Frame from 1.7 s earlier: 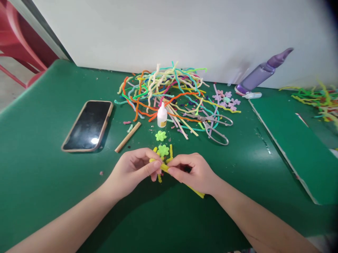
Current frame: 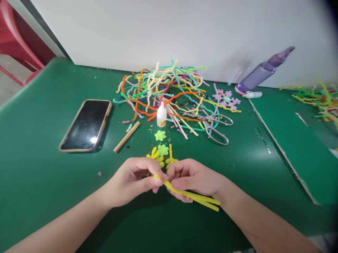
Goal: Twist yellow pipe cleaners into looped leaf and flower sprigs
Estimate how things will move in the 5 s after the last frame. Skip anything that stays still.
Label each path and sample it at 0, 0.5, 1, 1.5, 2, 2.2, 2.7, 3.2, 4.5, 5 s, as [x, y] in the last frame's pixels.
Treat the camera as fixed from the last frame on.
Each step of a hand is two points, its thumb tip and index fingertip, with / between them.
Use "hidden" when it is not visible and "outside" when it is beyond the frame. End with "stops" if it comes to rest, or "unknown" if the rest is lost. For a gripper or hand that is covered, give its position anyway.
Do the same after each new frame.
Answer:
long yellow pipe cleaner: [180, 192] [177, 196] [172, 188] [170, 186] [166, 177] [165, 177] [172, 185] [171, 194] [163, 181] [164, 175]
left hand: [162, 181]/[164, 183] [163, 184]/[166, 184] [164, 175]/[159, 184] [162, 170]/[152, 182] [163, 169]/[151, 182] [162, 170]/[150, 181] [156, 167]/[153, 176] [163, 175]/[151, 184] [163, 169]/[153, 179] [163, 165]/[163, 170]
right hand: [173, 188]/[170, 186] [172, 192]/[169, 187] [169, 186]/[171, 189] [163, 183]/[174, 185] [167, 179]/[178, 188] [166, 180]/[177, 191] [172, 175]/[162, 192] [168, 188]/[165, 194] [166, 181]/[174, 188] [167, 175]/[166, 178]

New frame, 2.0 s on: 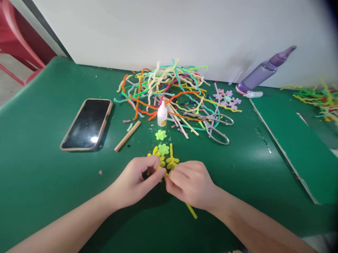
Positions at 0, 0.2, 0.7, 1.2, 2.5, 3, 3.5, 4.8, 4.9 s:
long yellow pipe cleaner: [167, 176] [166, 177] [173, 185] [172, 194] [163, 181] [164, 175] [164, 176] [160, 174] [160, 174]
left hand: [164, 169]/[152, 182] [163, 169]/[151, 180] [157, 166]/[154, 175] [163, 175]/[152, 184] [164, 169]/[154, 178] [164, 164]/[163, 170] [162, 164]/[164, 166] [164, 167]/[158, 169] [164, 167]/[158, 168]
right hand: [168, 178]/[178, 188] [167, 180]/[178, 191] [173, 175]/[163, 191] [168, 187]/[166, 193] [166, 180]/[174, 188] [168, 174]/[167, 177] [165, 174]/[163, 181] [170, 172]/[167, 172] [169, 172]/[167, 173]

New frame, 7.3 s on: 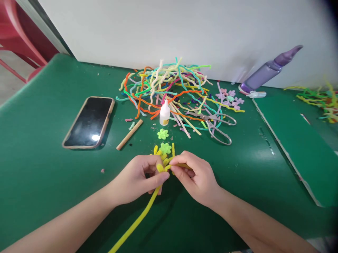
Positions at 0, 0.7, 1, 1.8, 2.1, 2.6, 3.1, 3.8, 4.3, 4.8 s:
long yellow pipe cleaner: [158, 187] [160, 188] [162, 189] [163, 186] [162, 177] stops
left hand: [171, 175]/[159, 180] [171, 175]/[161, 181] [171, 177]/[161, 183] [173, 175]/[165, 181] [171, 171]/[163, 176] [170, 166]/[164, 174] [171, 168]/[163, 178] [169, 168]/[162, 179] [169, 166]/[164, 176] [168, 165]/[164, 174]

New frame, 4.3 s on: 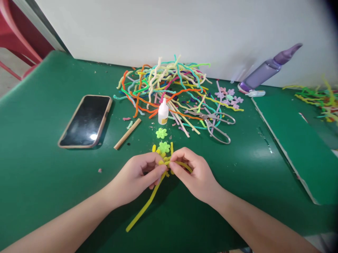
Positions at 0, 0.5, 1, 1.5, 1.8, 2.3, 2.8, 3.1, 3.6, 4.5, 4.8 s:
long yellow pipe cleaner: [162, 176] [163, 175] [165, 178] [164, 177] [164, 177] [167, 177] [161, 164] [161, 165] [163, 168] [168, 175] [167, 168]
left hand: [167, 166]/[162, 176] [167, 165]/[162, 173] [168, 171]/[158, 182] [168, 169]/[161, 180] [168, 168]/[161, 179] [169, 168]/[160, 182] [161, 155]/[160, 166] [160, 153]/[160, 165] [161, 158]/[162, 168] [165, 168]/[166, 178] [163, 164]/[158, 177]
right hand: [171, 165]/[173, 166] [171, 163]/[171, 164] [171, 164]/[170, 166] [171, 167]/[169, 167] [171, 166]/[168, 166] [170, 167]/[166, 168] [171, 166]/[167, 166] [168, 172]/[165, 174] [174, 166]/[168, 164] [167, 172]/[164, 182] [166, 171]/[168, 179]

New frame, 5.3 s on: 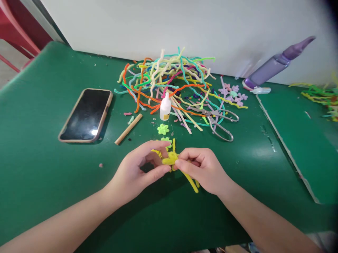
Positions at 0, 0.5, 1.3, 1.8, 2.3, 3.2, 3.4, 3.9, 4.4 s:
long yellow pipe cleaner: [174, 162] [176, 172] [171, 164] [169, 159] [168, 161] [162, 157] [163, 158] [167, 160] [166, 156]
left hand: [168, 167]/[171, 146] [167, 168]/[172, 167] [164, 162]/[167, 163] [167, 160]/[165, 162] [164, 159]/[162, 160] [162, 149]/[161, 157] [166, 152]/[162, 157] [172, 166]/[165, 175] [171, 165]/[165, 170]
right hand: [174, 164]/[177, 173] [171, 166]/[173, 177] [169, 167]/[168, 167] [170, 164]/[174, 171] [171, 167]/[173, 171] [176, 161]/[172, 160] [175, 160]/[172, 160] [175, 160]/[171, 161] [175, 158]/[173, 158]

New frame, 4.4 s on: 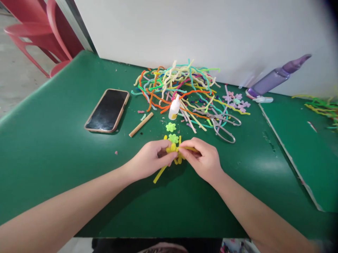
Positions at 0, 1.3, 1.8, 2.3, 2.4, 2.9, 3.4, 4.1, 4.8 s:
long yellow pipe cleaner: [173, 149] [174, 145] [179, 136] [175, 116] [174, 120] [174, 120] [175, 119] [175, 121] [173, 117]
left hand: [178, 156]/[172, 161] [176, 146]/[170, 157] [180, 136]/[175, 143] [178, 118]/[174, 125] [177, 119]/[172, 125] [176, 118]/[173, 125] [174, 117]/[168, 127] [177, 123]/[171, 130] [174, 118]/[171, 125]
right hand: [181, 151]/[180, 151] [185, 149]/[181, 151] [188, 138]/[183, 139] [182, 118]/[178, 119] [181, 120]/[177, 116] [181, 121]/[181, 121] [182, 119]/[181, 121] [180, 119]/[177, 120] [181, 120]/[180, 119]

